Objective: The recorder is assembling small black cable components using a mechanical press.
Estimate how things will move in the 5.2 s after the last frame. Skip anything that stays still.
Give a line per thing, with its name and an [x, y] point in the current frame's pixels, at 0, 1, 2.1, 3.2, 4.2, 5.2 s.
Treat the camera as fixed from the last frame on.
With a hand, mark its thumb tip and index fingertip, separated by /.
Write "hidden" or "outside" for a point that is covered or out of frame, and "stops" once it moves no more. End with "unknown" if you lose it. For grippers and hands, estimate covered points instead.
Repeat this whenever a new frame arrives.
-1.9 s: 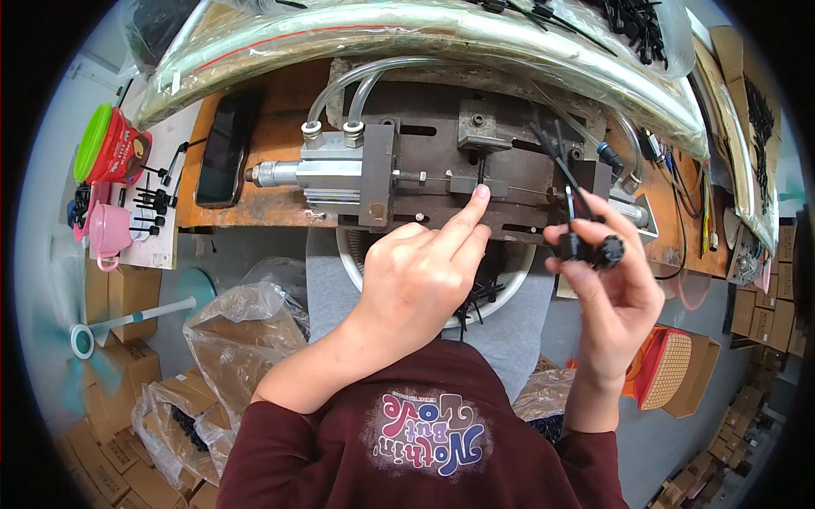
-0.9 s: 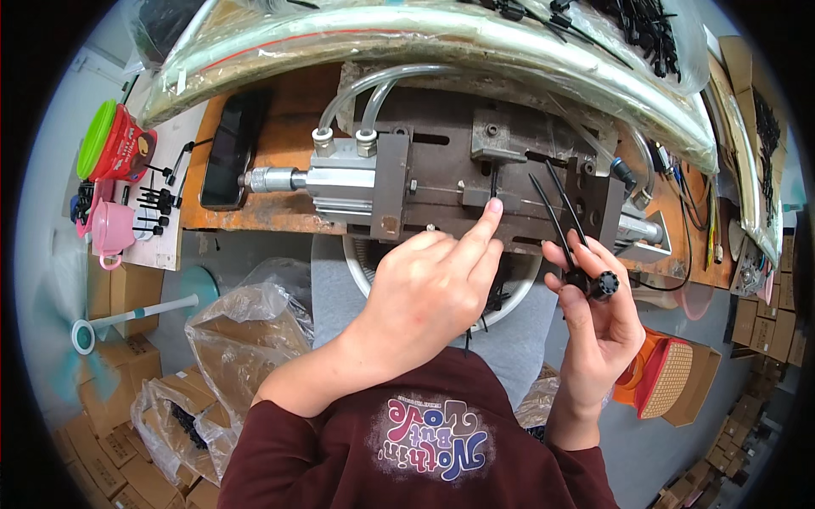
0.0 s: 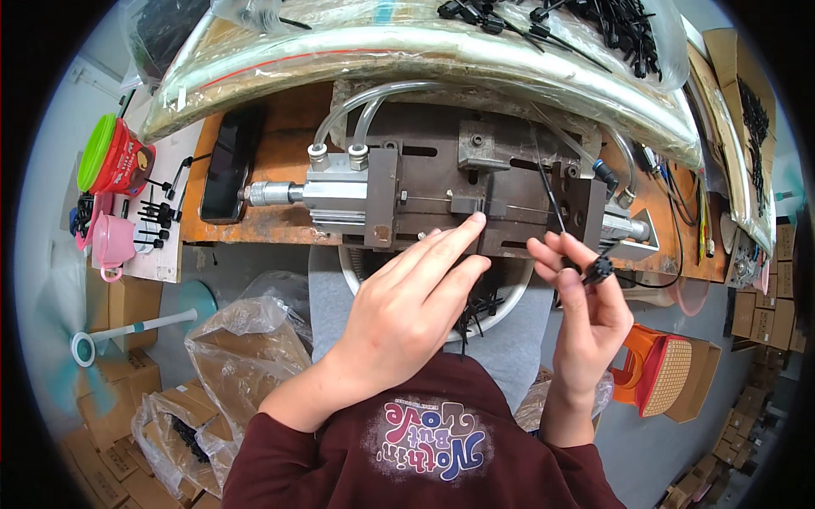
bunch of black cable components: [579, 255] [570, 272] [604, 312] hidden hidden hidden
white round plastic basket: [458, 286] [458, 286] [458, 286] [458, 286] [424, 284] [417, 296]
left hand: [462, 287]/[479, 263] [476, 283]/[486, 249] [466, 275]/[471, 253] [407, 287]/[403, 269] [360, 269]/[334, 235] [405, 327]/[445, 312]
right hand: [564, 272]/[561, 236] [567, 288]/[564, 242] [585, 350]/[613, 265] [497, 279]/[500, 262] [450, 279]/[448, 229] [473, 18]/outside

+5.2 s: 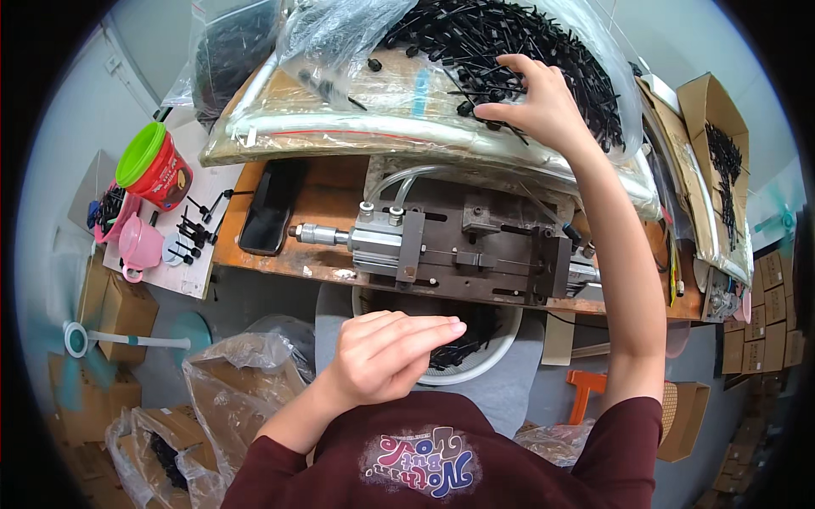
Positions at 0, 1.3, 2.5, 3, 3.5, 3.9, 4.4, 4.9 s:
bunch of black cable components: hidden [488, 103] [489, 109] [538, 68] [567, 65] [582, 88] [538, 242] [556, 245]
black cable component: hidden hidden [488, 200] [474, 251] [478, 247] [482, 247] hidden hidden
left hand: [422, 342]/[455, 324] [423, 360]/[452, 331] [480, 275]/[482, 248] [469, 318]/[473, 297] [471, 313]/[473, 296] [471, 311]/[475, 294] [471, 293]/[475, 225] [470, 326]/[470, 302]
right hand: [481, 112]/[501, 59] [499, 118]/[485, 80] [499, 117]/[478, 92] [525, 83]/[533, 71] [547, 72]/[543, 63] [577, 87]/[572, 79] [525, 249]/[532, 228] [542, 251]/[549, 238]

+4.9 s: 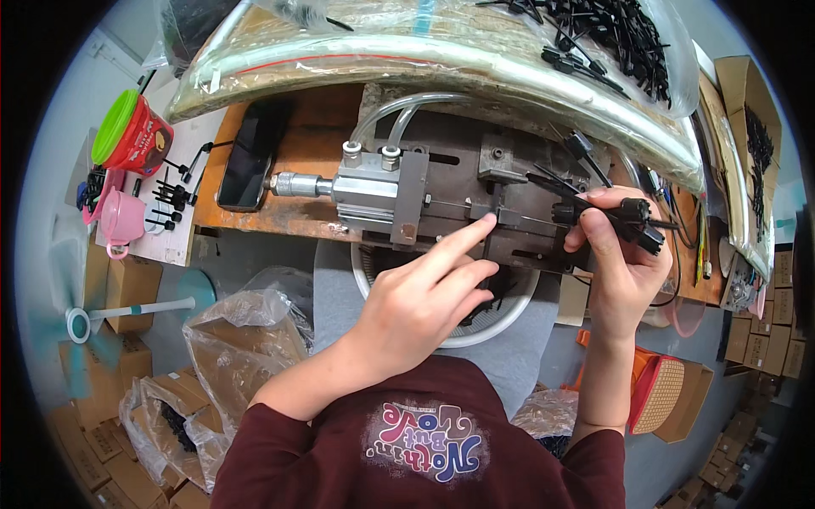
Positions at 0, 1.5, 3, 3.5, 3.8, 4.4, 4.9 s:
bunch of black cable components: [599, 210] [601, 268] [569, 288] [604, 288] [604, 289] [578, 304] [605, 291]
black cable component: hidden hidden [566, 299] [497, 236] [496, 211] [502, 204] hidden
black cable component: hidden hidden hidden hidden hidden [548, 278] [482, 257]
left hand: [483, 299]/[485, 270] [485, 298]/[496, 271] [510, 364]/[530, 340] [483, 306]/[493, 275] [485, 284]/[487, 261] [507, 303]/[523, 233] [475, 313]/[489, 267]
right hand: [579, 216]/[591, 200] [558, 275]/[589, 265] [565, 308]/[559, 285] [613, 298]/[614, 282] [611, 300]/[611, 288] [576, 314]/[574, 302] [601, 292]/[600, 272]

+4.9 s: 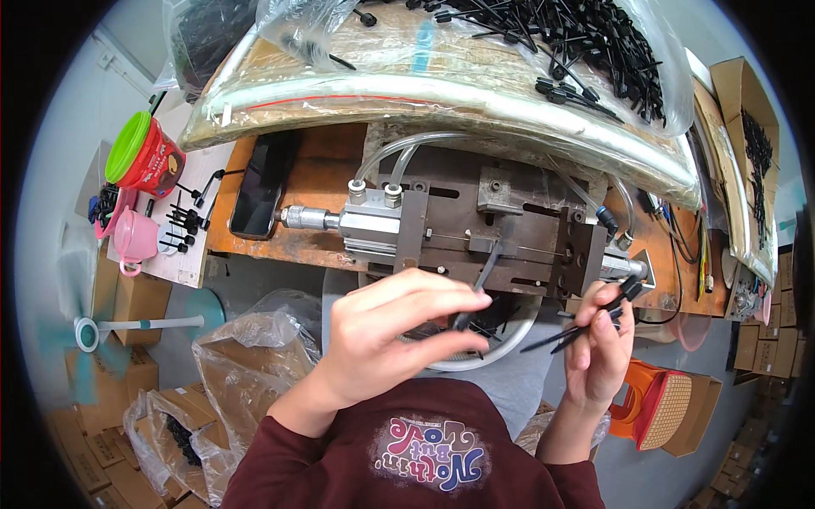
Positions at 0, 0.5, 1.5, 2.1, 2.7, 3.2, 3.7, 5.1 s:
bunch of black cable components: [599, 316] [606, 323] [563, 300] [579, 324] [568, 320] [556, 277] [599, 313] hidden
black cable component: [476, 290] [494, 249] [490, 275] hidden hidden hidden hidden hidden
black cable component: hidden hidden [517, 356] [493, 243] [492, 236] hidden hidden hidden
black cable component: hidden hidden hidden hidden hidden [503, 330] [494, 241] hidden
left hand: [473, 340]/[485, 297] [478, 315]/[485, 291] [507, 382]/[523, 346] [481, 315]/[483, 295] [479, 308]/[484, 290] [503, 343]/[513, 310] [482, 312]/[485, 293] [585, 122]/[578, 77]
right hand: [595, 317]/[594, 297] [589, 332]/[601, 314] [528, 327]/[539, 316] [565, 325]/[576, 311] [549, 321]/[569, 318] [517, 317]/[531, 298] [572, 330]/[609, 281] [492, 304]/[493, 290]

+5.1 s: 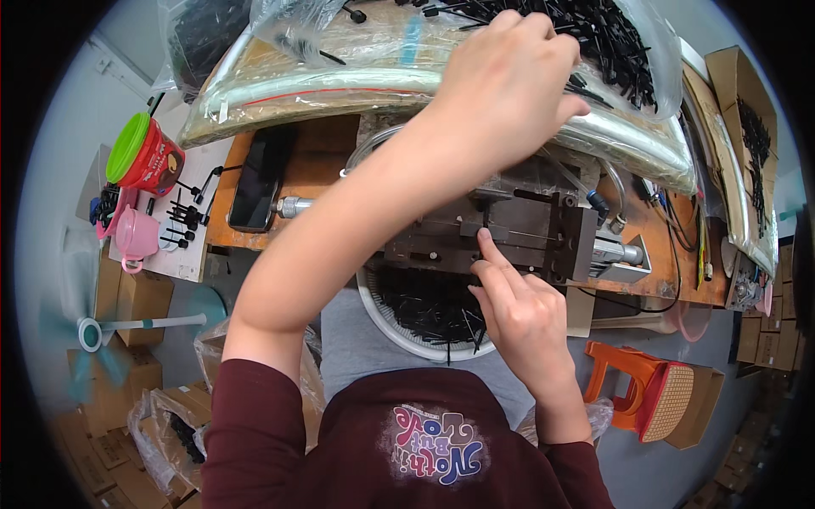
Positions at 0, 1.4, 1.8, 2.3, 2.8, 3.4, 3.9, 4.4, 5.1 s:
bunch of black cable components: hidden [489, 236] [462, 266] [420, 257] [478, 325] [393, 261] [408, 260] [386, 279] [426, 277]
left hand: [574, 106]/[565, 62] [498, 259]/[505, 278] [469, 281]/[474, 294] [430, 269]/[449, 257] [434, 312]/[457, 291] [411, 263]/[446, 253] [437, 269]/[465, 264] [415, 279]/[439, 264] [433, 261]/[466, 216]
right hand: [487, 290]/[487, 276] [475, 319]/[491, 301] [472, 331]/[479, 314] [493, 293]/[490, 275] [491, 352]/[487, 303] [482, 297]/[483, 277] [467, 321]/[469, 298] [479, 297]/[487, 280] [470, 351]/[471, 329]

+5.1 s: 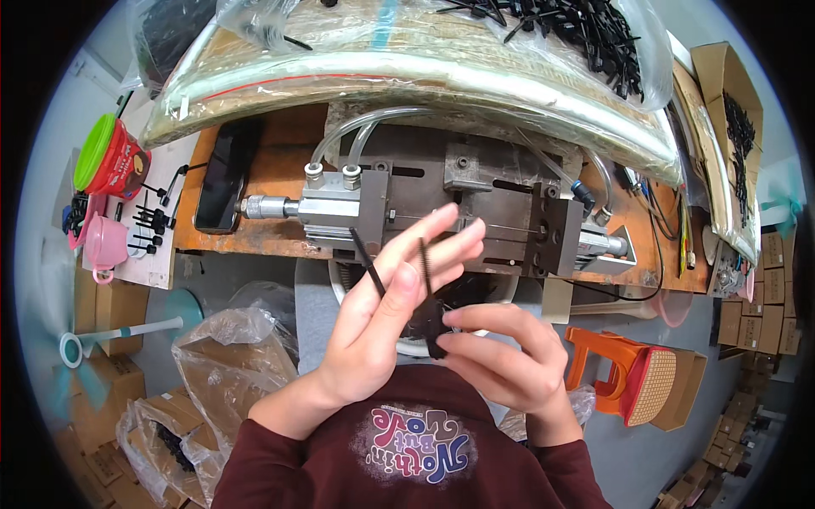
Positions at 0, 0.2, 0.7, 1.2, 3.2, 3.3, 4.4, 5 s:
bunch of black cable components: [401, 280] [329, 281] hidden hidden hidden hidden hidden hidden
bunch of black cable components: hidden hidden hidden hidden [548, 219] [536, 235] [578, 284] [577, 272]
black cable component: [430, 305] [471, 254] hidden hidden hidden hidden hidden hidden
black cable component: hidden hidden [432, 248] [456, 233] hidden hidden hidden hidden
black cable component: hidden hidden hidden hidden [466, 286] [466, 286] [463, 221] hidden
left hand: [408, 264]/[442, 210] [379, 269]/[403, 213] [420, 326]/[420, 215] [444, 319]/[456, 284] [460, 308]/[456, 235] [458, 312]/[464, 254] [463, 305]/[471, 258] [467, 376]/[475, 348]
right hand: [451, 352]/[452, 331] [470, 305]/[481, 286] [472, 294]/[470, 277] [454, 9]/outside [551, 193]/[536, 186] [536, 216]/[522, 206] [563, 278]/[555, 274] [580, 272]/[576, 263]

